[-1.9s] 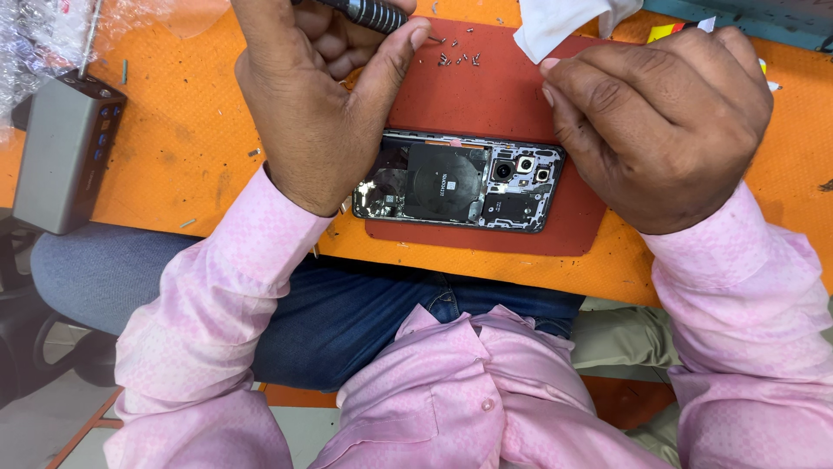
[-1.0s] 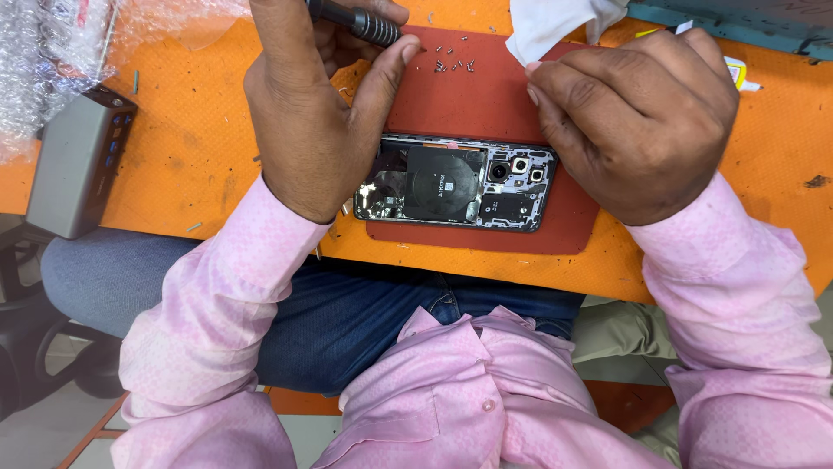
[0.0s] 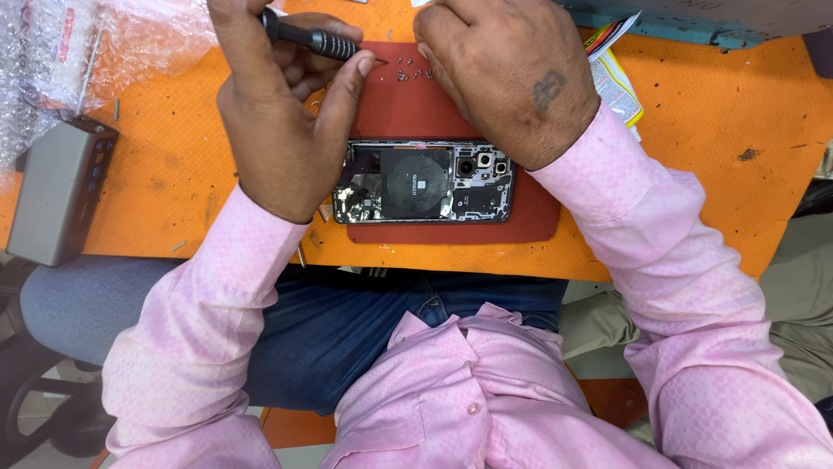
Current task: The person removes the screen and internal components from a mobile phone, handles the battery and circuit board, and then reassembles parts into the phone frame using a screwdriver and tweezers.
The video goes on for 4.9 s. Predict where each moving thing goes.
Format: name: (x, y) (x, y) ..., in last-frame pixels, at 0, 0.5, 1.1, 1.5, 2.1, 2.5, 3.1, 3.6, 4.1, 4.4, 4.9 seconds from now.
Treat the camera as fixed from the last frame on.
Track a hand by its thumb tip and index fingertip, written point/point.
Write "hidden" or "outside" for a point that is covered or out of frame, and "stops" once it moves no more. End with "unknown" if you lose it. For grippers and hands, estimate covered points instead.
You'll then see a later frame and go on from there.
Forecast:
black precision screwdriver: (319, 40) (366, 68) (615, 32) hidden hidden hidden hidden hidden hidden hidden hidden
left hand: (352, 61)/outside (357, 100)/(368, 45) (614, 46)/outside (603, 13)/outside (799, 68)/outside (768, 73)/outside (737, 89)/outside (743, 83)/outside (768, 66)/outside (765, 68)/outside (780, 71)/outside
right hand: (436, 49)/(445, 47) (566, 95)/(593, 95) (821, 49)/outside (770, 42)/(781, 22) outside outside outside outside outside outside outside

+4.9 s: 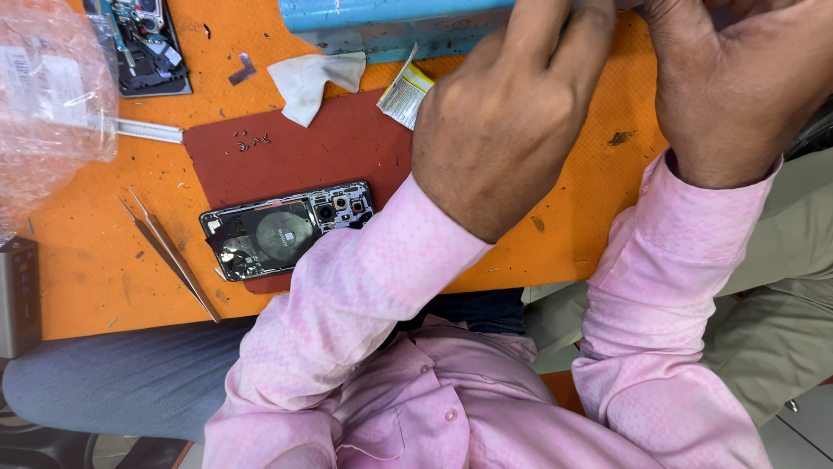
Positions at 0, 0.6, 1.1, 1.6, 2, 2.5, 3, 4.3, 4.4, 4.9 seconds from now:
black precision screwdriver: hidden hidden hidden hidden hidden hidden hidden outside outside (576, 70)
left hand: (557, 67)/(584, 2) (564, 44)/(580, 11) (564, 46)/outside (558, 50)/outside (561, 53)/outside (568, 48)/outside (599, 45)/outside (608, 28)/outside (609, 37)/(631, 5) (557, 99)/(564, 53)
right hand: outside outside (673, 7)/outside (666, 3)/outside (657, 1)/outside outside outside outside outside outside

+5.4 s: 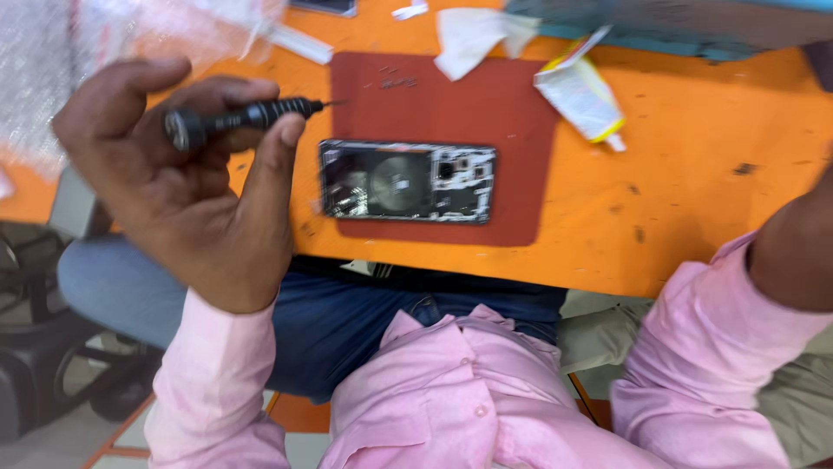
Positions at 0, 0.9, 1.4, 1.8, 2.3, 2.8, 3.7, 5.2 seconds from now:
black precision screwdriver: (245, 119) (249, 138) (251, 146) (286, 171) (293, 175) (296, 173) (329, 180) (316, 184)
left hand: (304, 149)/(212, 103) (236, 147)/(109, 114) (298, 162)/(208, 124) (344, 180)/(242, 133) (351, 182)/(250, 139) (352, 179)/(252, 121) (366, 186)/(302, 135) (369, 199)/(351, 159)
right hand: (681, 87)/(716, 79) (465, 144)/(459, 131) (394, 157)/(402, 145) (377, 160)/(385, 152) (379, 166)/(388, 153) (404, 172)/(404, 135) (408, 215)/(422, 164) (400, 214)/(415, 157)

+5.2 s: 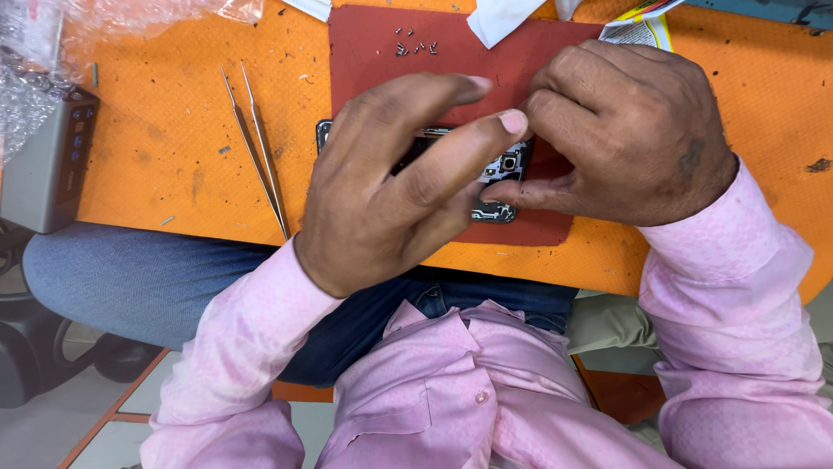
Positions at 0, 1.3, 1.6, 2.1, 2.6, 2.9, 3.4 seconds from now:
black precision screwdriver: (416, 151) (400, 150) (411, 151) (420, 152) (430, 153) (449, 161) (462, 154)
left hand: (470, 172)/(496, 125) (476, 178)/(493, 117) (484, 181)/(504, 120) (482, 192)/(503, 131) (487, 186)/(519, 130) (478, 183)/(525, 154) (470, 183)/(515, 164)
right hand: (494, 188)/(535, 118) (492, 183)/(536, 118) (491, 178)/(541, 120) (495, 180)/(549, 124) (499, 179)/(550, 121) (513, 169)/(546, 127) (521, 171)/(546, 131)

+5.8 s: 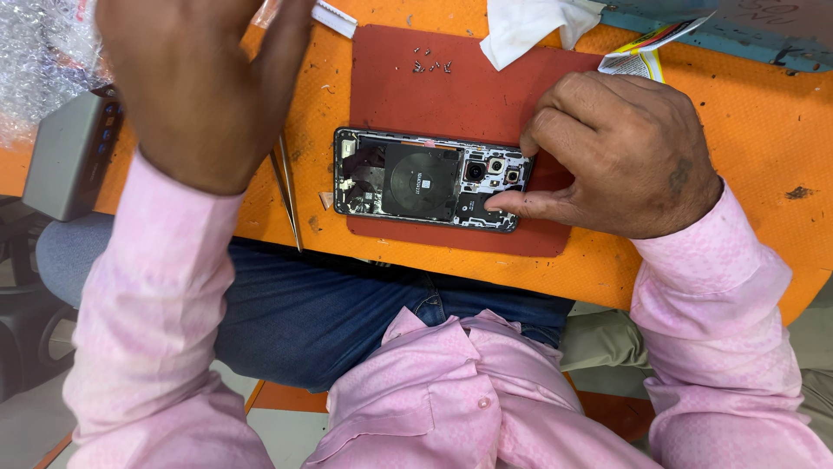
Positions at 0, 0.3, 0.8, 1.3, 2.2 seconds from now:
black precision screwdriver: hidden (104, 23) (255, 94) (332, 65) (342, 53)
left hand: (258, 39)/(256, 10) (197, 75)/(186, 56) (268, 94)/(241, 31) (370, 95)/(295, 29) (373, 62)/(292, 28)

